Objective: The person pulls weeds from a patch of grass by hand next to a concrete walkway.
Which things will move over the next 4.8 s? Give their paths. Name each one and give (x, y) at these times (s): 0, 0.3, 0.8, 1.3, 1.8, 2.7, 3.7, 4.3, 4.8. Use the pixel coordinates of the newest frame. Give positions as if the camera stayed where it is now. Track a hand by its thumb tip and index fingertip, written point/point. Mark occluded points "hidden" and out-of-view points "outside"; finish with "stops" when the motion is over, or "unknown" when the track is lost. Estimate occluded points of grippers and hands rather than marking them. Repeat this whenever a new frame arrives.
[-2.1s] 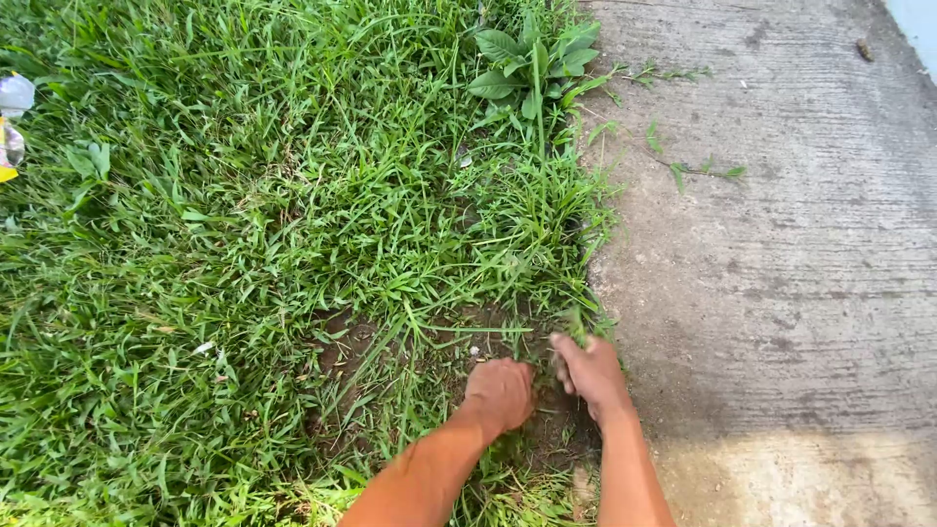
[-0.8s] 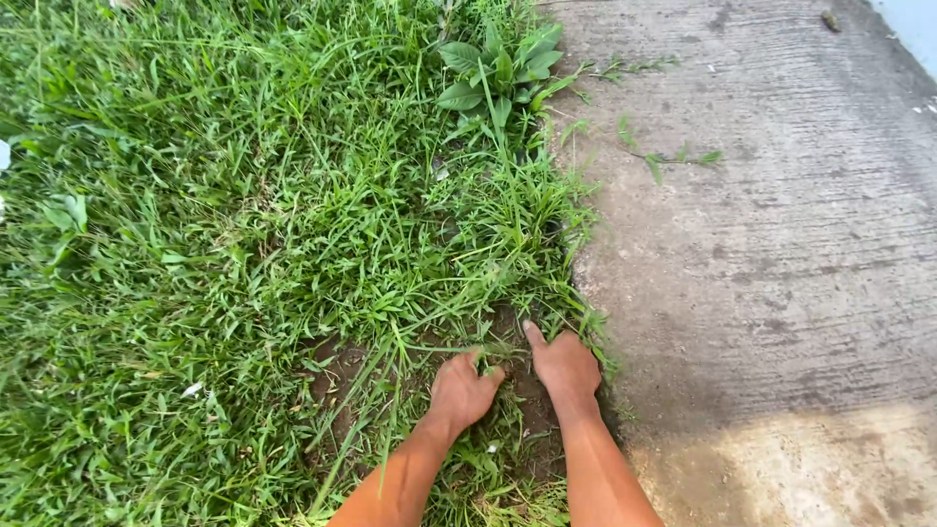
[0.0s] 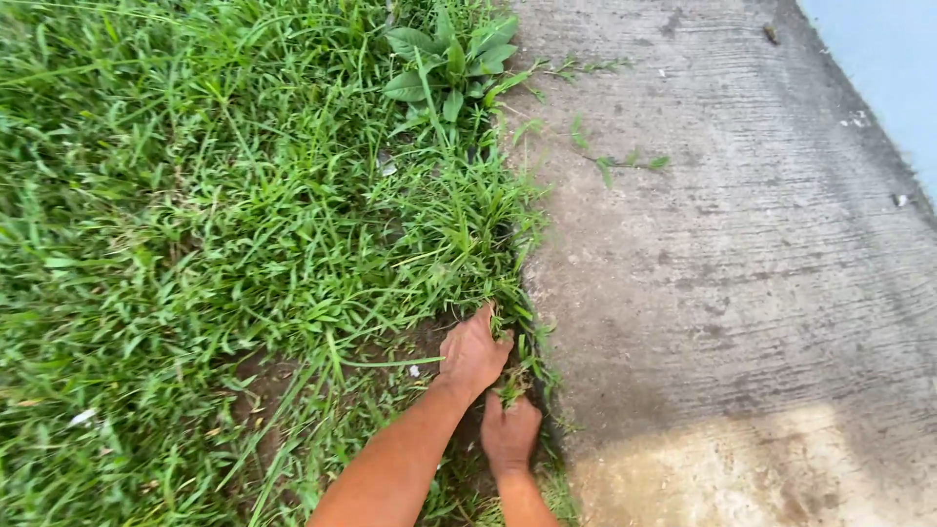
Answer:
left hand: (510, 338)/(490, 307) (521, 296)/(502, 301) (510, 303)/(502, 322) (489, 335)/(469, 328) (498, 316)/(492, 320) (376, 378)/(365, 386) (313, 403)/(302, 404) (335, 402)/(334, 381) (281, 355)/(250, 338)
right hand: (493, 391)/(497, 398) (494, 383)/(497, 395) (488, 386)/(493, 395) (486, 381)/(490, 386) (479, 377)/(483, 390) (455, 320)/(472, 315) (385, 326)/(403, 332) (380, 359)/(412, 390) (372, 356)/(401, 372)

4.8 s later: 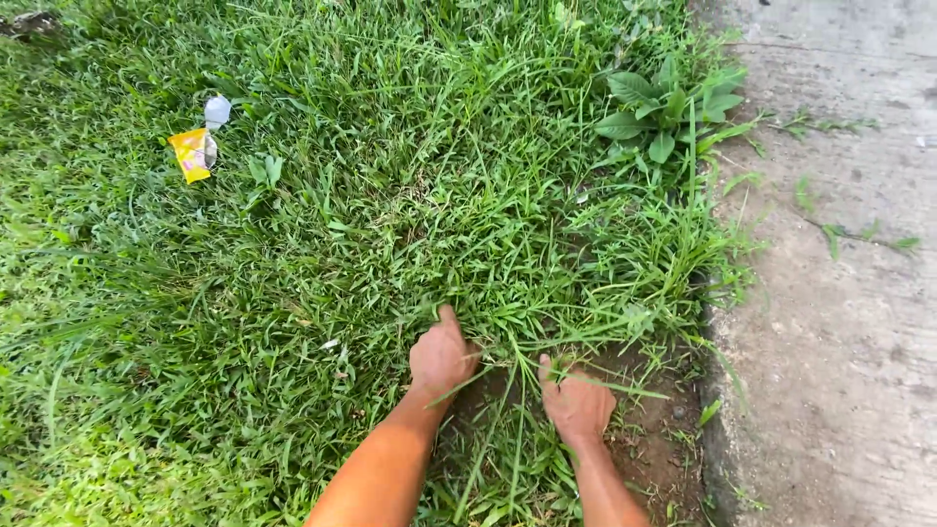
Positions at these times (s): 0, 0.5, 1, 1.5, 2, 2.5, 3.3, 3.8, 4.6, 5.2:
pile of pulled weeds: (515, 471) (515, 471) (515, 471) (515, 471) (517, 494) (487, 486) stops
left hand: (468, 339)/(447, 319) (504, 388)/(502, 382) (449, 329)/(425, 319) (472, 376)/(472, 368) (479, 494)/(454, 477) (450, 386)/(480, 368) (494, 454)/(480, 459) (492, 407)/(474, 415) (487, 340)/(461, 328) (489, 391)/(476, 394)
right hand: (543, 360)/(559, 383) (538, 365)/(554, 365) (534, 359)/(550, 379) (532, 368)/(554, 389) (538, 458)/(541, 464) (589, 449)/(594, 419) (493, 392)/(522, 416) (550, 377)/(545, 386) (531, 368)/(549, 381) (528, 365)/(546, 376)

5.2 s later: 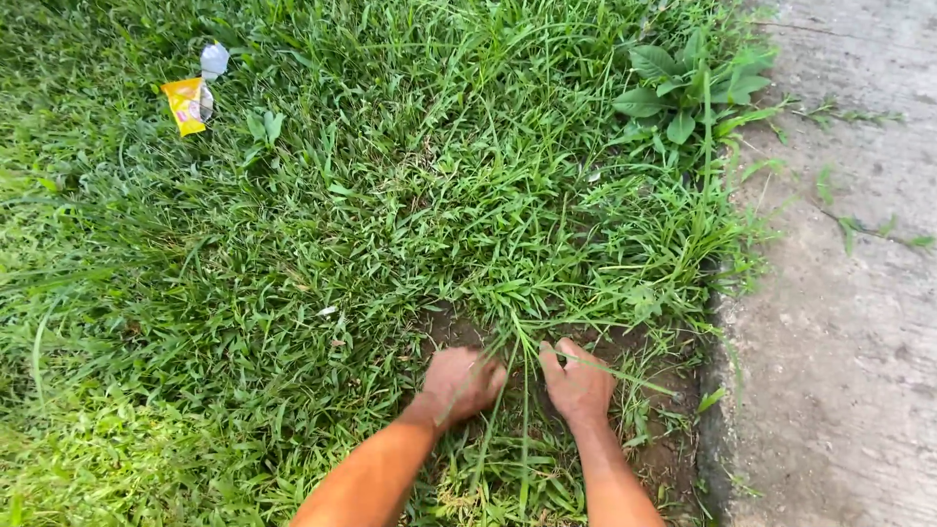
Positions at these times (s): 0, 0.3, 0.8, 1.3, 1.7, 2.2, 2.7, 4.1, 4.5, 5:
long-bladed grass tuft: (521, 337) (521, 337) (521, 337) (521, 337) (521, 337) (521, 337) (521, 337) (496, 276) (500, 277) (503, 264)
left hand: (502, 371)/(489, 373) (490, 309)/(460, 322) (502, 352)/(492, 354) (507, 329)/(498, 328) (475, 321)/(457, 321) (504, 306)/(488, 314) (485, 295)/(478, 310) (498, 329)/(495, 330) (489, 323)/(485, 329) (488, 327)/(486, 321)
right hand: (543, 347)/(560, 360) (544, 348)/(558, 358) (540, 347)/(557, 360) (544, 345)/(553, 358) (538, 343)/(553, 353) (532, 342)/(550, 360) (532, 339)/(549, 348) (512, 284)/(518, 277) (514, 272)/(524, 278) (506, 286)/(513, 290)

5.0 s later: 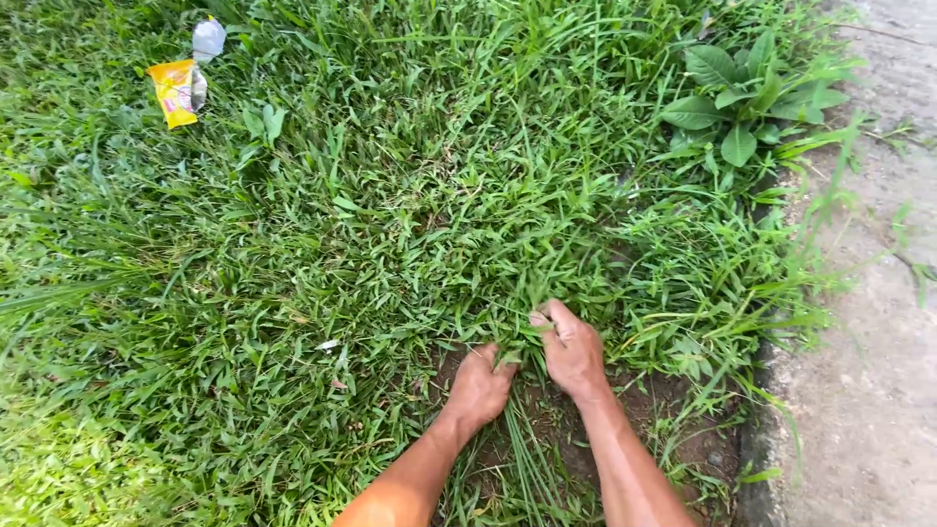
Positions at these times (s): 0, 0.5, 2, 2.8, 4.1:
long-bladed grass tuft: (539, 310) (577, 281) (534, 295) (511, 271) (708, 335)
left hand: (512, 360)/(509, 350) (515, 358)/(494, 344) (494, 343)/(501, 355) (529, 302)/(518, 296) (596, 418)/(580, 403)
right hand: (535, 316)/(541, 319) (580, 317)/(578, 334) (534, 324)/(543, 349) (493, 364)/(500, 353) (677, 383)/(684, 390)

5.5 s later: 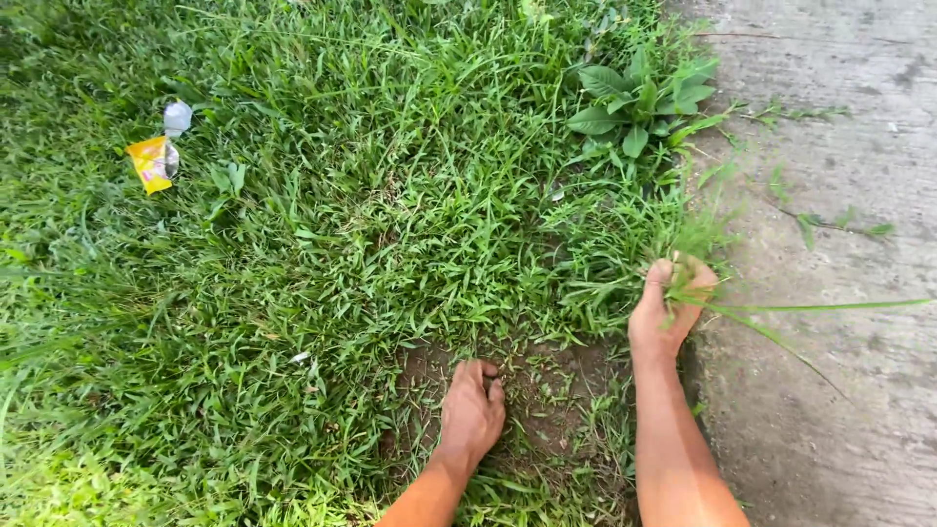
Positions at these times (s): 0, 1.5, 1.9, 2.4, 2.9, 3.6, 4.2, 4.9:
long-bladed grass tuft: (691, 263) (552, 290) (551, 291) (545, 275) (500, 282) (617, 282) (531, 267) (527, 275)
left hand: (494, 383)/(490, 372) (552, 385)/(536, 392) (403, 264)/(377, 276) (442, 313)/(408, 315) (452, 329)/(441, 342) (458, 331)/(440, 317) (453, 320)/(441, 344) (455, 280)/(426, 308)
right hand: (661, 264)/(679, 261) (552, 327)/(565, 338) (555, 331)/(565, 335) (531, 302)/(550, 301) (486, 311)/(501, 334) (560, 287)/(558, 291) (506, 300)/(520, 318) (508, 301)/(512, 318)

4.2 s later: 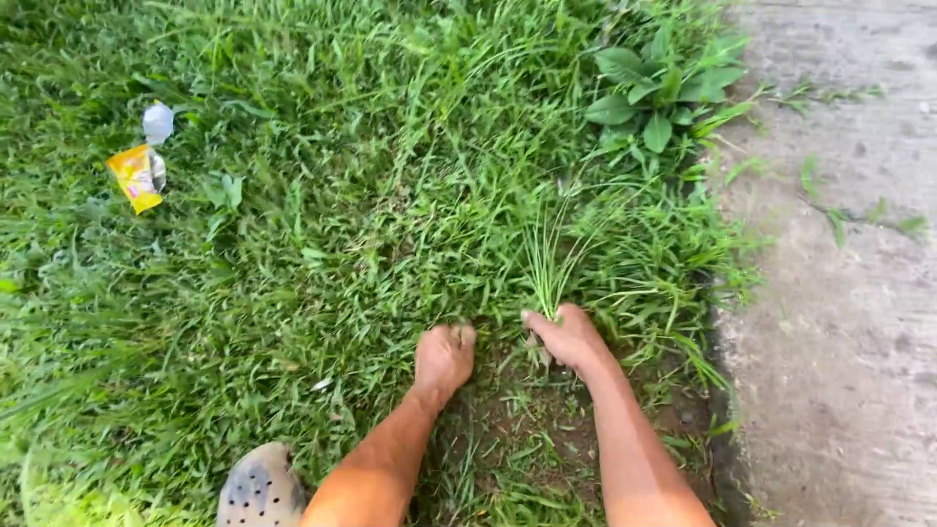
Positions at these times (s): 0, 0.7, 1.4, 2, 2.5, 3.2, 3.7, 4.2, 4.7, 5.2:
long-bladed grass tuft: (549, 278) (543, 284) (526, 275) (602, 292) (554, 290) (553, 286) (657, 284) (578, 285) (618, 285) (588, 274)
left hand: (466, 330)/(454, 353) (469, 292)/(438, 319) (465, 365)/(447, 369) (511, 310)/(489, 324) (519, 398)/(509, 409) (524, 363)/(518, 371) (525, 350)/(538, 370) (537, 363)/(535, 388) (543, 323)/(527, 304) (524, 354)/(521, 350)
right hand: (525, 315)/(538, 330) (525, 312)/(529, 329) (513, 322)/(532, 348) (565, 314)/(583, 328) (526, 337)/(562, 331) (539, 332)/(549, 321) (634, 303)/(632, 321) (567, 312)/(584, 309) (602, 312)/(591, 322) (557, 306)/(585, 306)

